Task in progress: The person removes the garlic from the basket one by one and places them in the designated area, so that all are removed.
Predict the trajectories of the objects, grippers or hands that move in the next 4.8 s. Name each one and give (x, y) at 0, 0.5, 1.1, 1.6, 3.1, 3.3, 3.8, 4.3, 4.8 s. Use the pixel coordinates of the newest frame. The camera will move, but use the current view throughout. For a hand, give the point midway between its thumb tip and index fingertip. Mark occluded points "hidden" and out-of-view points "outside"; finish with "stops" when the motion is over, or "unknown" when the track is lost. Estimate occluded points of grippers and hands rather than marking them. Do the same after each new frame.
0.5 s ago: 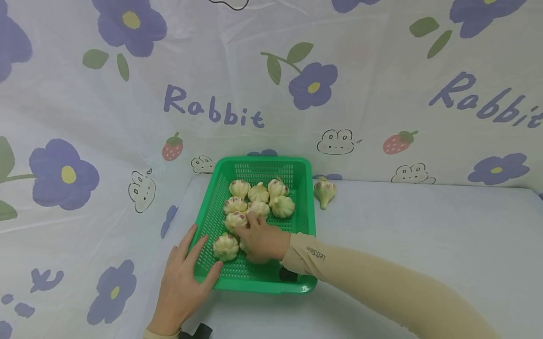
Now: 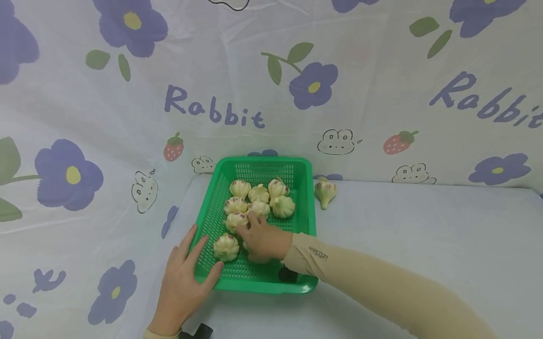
round garlic bulb: (250, 241) (250, 240) (249, 236) (249, 231) (304, 188) (313, 187) (335, 182) (353, 181) (351, 187)
right hand: (255, 239) (253, 238) (254, 235) (251, 227) (300, 189) (308, 187) (327, 182) (344, 180) (343, 185)

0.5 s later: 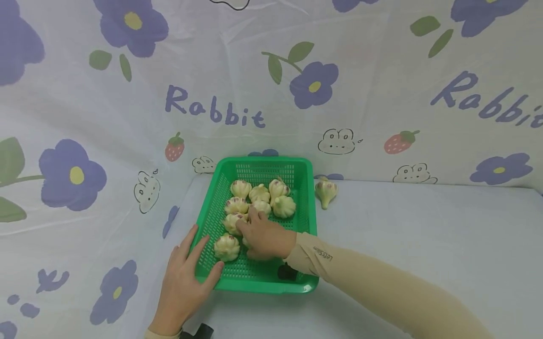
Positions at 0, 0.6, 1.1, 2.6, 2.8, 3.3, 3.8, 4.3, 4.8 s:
round garlic bulb: (250, 240) (250, 236) (249, 231) (305, 188) (314, 187) (335, 182) (353, 180) (352, 187) (351, 190)
right hand: (254, 238) (254, 235) (252, 227) (301, 189) (309, 187) (328, 182) (344, 180) (344, 185) (343, 188)

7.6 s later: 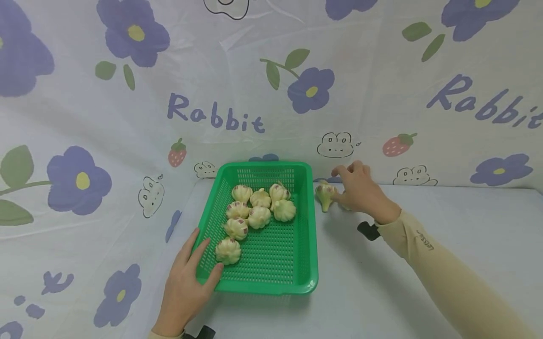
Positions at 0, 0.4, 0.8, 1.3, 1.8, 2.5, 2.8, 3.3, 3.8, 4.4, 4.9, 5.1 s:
right hand: (330, 183) (320, 183) (307, 187) (285, 193) (255, 205) (231, 227) (229, 232) (227, 243) (228, 249) (233, 255) stops

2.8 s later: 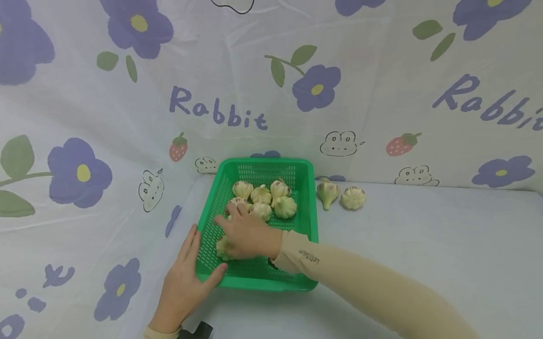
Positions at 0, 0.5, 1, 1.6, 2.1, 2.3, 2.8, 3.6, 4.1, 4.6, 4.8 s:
round garlic bulb: (227, 248) (227, 248) (225, 250) (228, 251) (229, 253) (230, 253) (231, 251) (232, 238) (237, 227) (259, 215) (271, 208)
right hand: (230, 228) (228, 239) (228, 245) (233, 252) (237, 252) (237, 252) (237, 251) (237, 237) (244, 227) (261, 215) (272, 210)

